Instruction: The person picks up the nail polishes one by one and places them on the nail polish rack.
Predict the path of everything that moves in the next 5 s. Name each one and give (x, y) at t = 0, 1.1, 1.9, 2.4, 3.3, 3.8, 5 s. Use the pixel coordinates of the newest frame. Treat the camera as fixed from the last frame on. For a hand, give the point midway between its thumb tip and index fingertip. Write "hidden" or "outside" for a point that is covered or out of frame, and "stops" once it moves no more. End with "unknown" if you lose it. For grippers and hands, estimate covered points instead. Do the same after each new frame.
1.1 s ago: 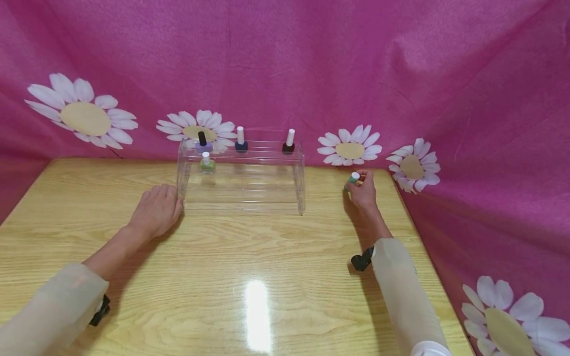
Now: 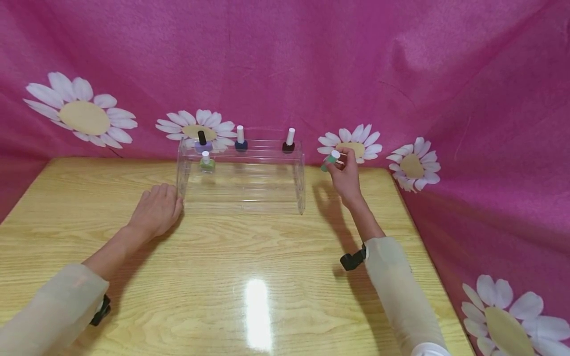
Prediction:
green nail polish bottle with a wide white cap: (330, 161) (270, 153) (249, 155) (246, 156) (242, 160) stops
right hand: (332, 158) (274, 151) (252, 152) (249, 154) (247, 159) stops

